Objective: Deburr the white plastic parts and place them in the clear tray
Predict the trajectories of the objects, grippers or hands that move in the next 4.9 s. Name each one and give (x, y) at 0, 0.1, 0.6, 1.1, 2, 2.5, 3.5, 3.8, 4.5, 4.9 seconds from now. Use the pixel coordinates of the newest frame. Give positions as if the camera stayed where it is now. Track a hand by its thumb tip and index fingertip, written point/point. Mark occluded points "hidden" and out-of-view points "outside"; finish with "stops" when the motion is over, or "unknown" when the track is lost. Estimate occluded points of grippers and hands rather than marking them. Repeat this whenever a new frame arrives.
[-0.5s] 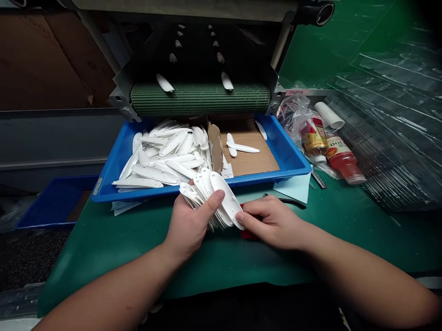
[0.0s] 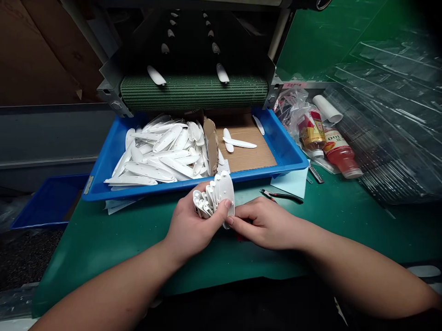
stack of white plastic parts: (212, 199) (216, 200) (231, 233) (232, 235) (225, 214) (214, 227) (216, 225) (215, 227) (222, 230) (206, 205)
red square pad: (242, 234) (249, 218) (276, 203) (268, 204) (251, 203) (231, 155) (243, 158) (246, 159) (262, 199) (274, 186)
white oval plastic part: (227, 197) (230, 199) hidden hidden (234, 219) (226, 223) (227, 219) (227, 220) (232, 241) (217, 199)
white oval plastic part: hidden hidden hidden hidden hidden hidden hidden (211, 155) (243, 215) (242, 171)
left hand: (228, 200)/(222, 197) (229, 204)/(227, 199) (229, 226)/(248, 222) (229, 225)/(244, 223) (237, 220)/(238, 211) (231, 222)/(231, 198) (225, 216)/(226, 197) (226, 210)/(229, 202) (245, 217)/(244, 212) (209, 179)/(209, 175)
right hand: (230, 221)/(244, 235) (239, 221)/(255, 232) (257, 186)/(248, 188) (252, 191)/(243, 193) (237, 204)/(243, 207) (209, 147)/(225, 159) (189, 135)/(194, 132) (229, 156)/(229, 155) (251, 198)/(248, 199) (268, 180)/(262, 175)

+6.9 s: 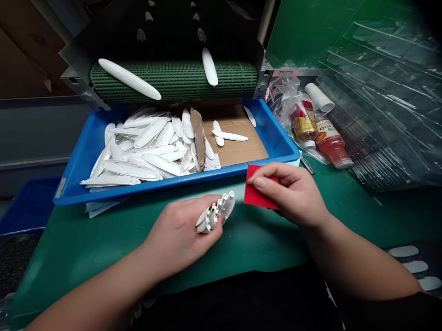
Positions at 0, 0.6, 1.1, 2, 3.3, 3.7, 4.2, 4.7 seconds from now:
stack of white plastic parts: (214, 214) (219, 235) (215, 224) (209, 205) (202, 220) (201, 215) stops
red square pad: (262, 188) (254, 196) (255, 204) (301, 182) (305, 185) stops
black-handled cutting pliers: (271, 197) (271, 197) (271, 197) (271, 197) (232, 225) (233, 220) stops
white oval plastic part: (227, 206) hidden hidden (222, 206) (217, 216) (215, 211) stops
left hand: (218, 216)/(227, 211) (214, 226)/(226, 222) unknown
right hand: (251, 184)/(251, 189) (240, 192)/(234, 192) (244, 209)/(235, 207) (296, 187)/(286, 168) (245, 233)/(233, 219) (242, 227)/(231, 213) (239, 225)/(227, 211) (238, 225)/(227, 210)

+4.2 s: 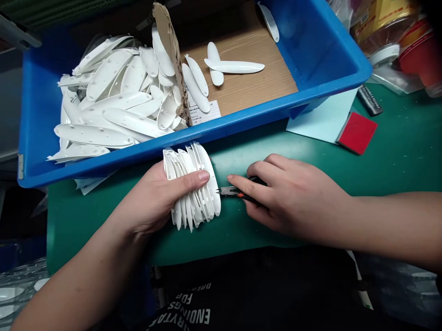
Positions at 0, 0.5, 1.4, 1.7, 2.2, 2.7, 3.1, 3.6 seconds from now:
black-handled cutting pliers: (236, 191) (236, 191) (236, 189) (232, 194) (232, 195) (233, 188) (239, 181) (236, 194)
white oval plastic part: (211, 179) (211, 180) (221, 180) (221, 180) (221, 180) (221, 180) (221, 180) hidden
left hand: (212, 180)/(208, 169) (214, 181)/(208, 170) (214, 180)/(212, 165) (215, 180)/(214, 165) (219, 182)/(216, 165) (220, 182)/(218, 166) (218, 179)/(215, 170) (221, 175)/(216, 156)
right hand: (247, 199)/(231, 181) (247, 199)/(231, 180) (245, 195)/(232, 179) (241, 200)/(228, 183) (241, 203)/(231, 186) (242, 199)/(232, 183) (246, 190)/(233, 174) (240, 201)/(229, 184)

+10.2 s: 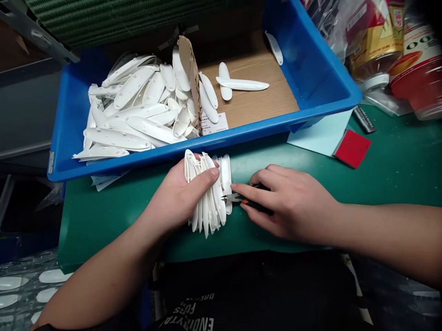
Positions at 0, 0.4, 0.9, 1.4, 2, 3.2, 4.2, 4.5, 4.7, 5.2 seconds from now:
black-handled cutting pliers: (240, 199) (238, 200) (241, 188) (241, 195) (237, 202) (240, 201) (243, 197) (236, 202) stops
right hand: (247, 207)/(234, 190) (245, 208)/(234, 192) (247, 197)/(235, 182) (246, 204)/(234, 186) (243, 210)/(229, 193) (249, 205)/(238, 192) (247, 205)/(233, 188) (245, 209)/(231, 192) (246, 209)/(234, 191) (250, 207)/(238, 195)

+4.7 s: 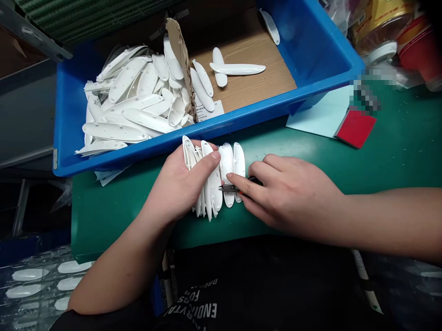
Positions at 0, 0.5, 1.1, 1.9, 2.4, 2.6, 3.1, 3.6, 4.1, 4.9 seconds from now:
left hand: (221, 151)/(216, 151) (222, 152)/(218, 152) (216, 147)/(213, 145) (212, 143)/(213, 136) (212, 142)/(211, 137) (218, 142)/(212, 136) (222, 145)/(216, 150) (223, 148)/(216, 152) stops

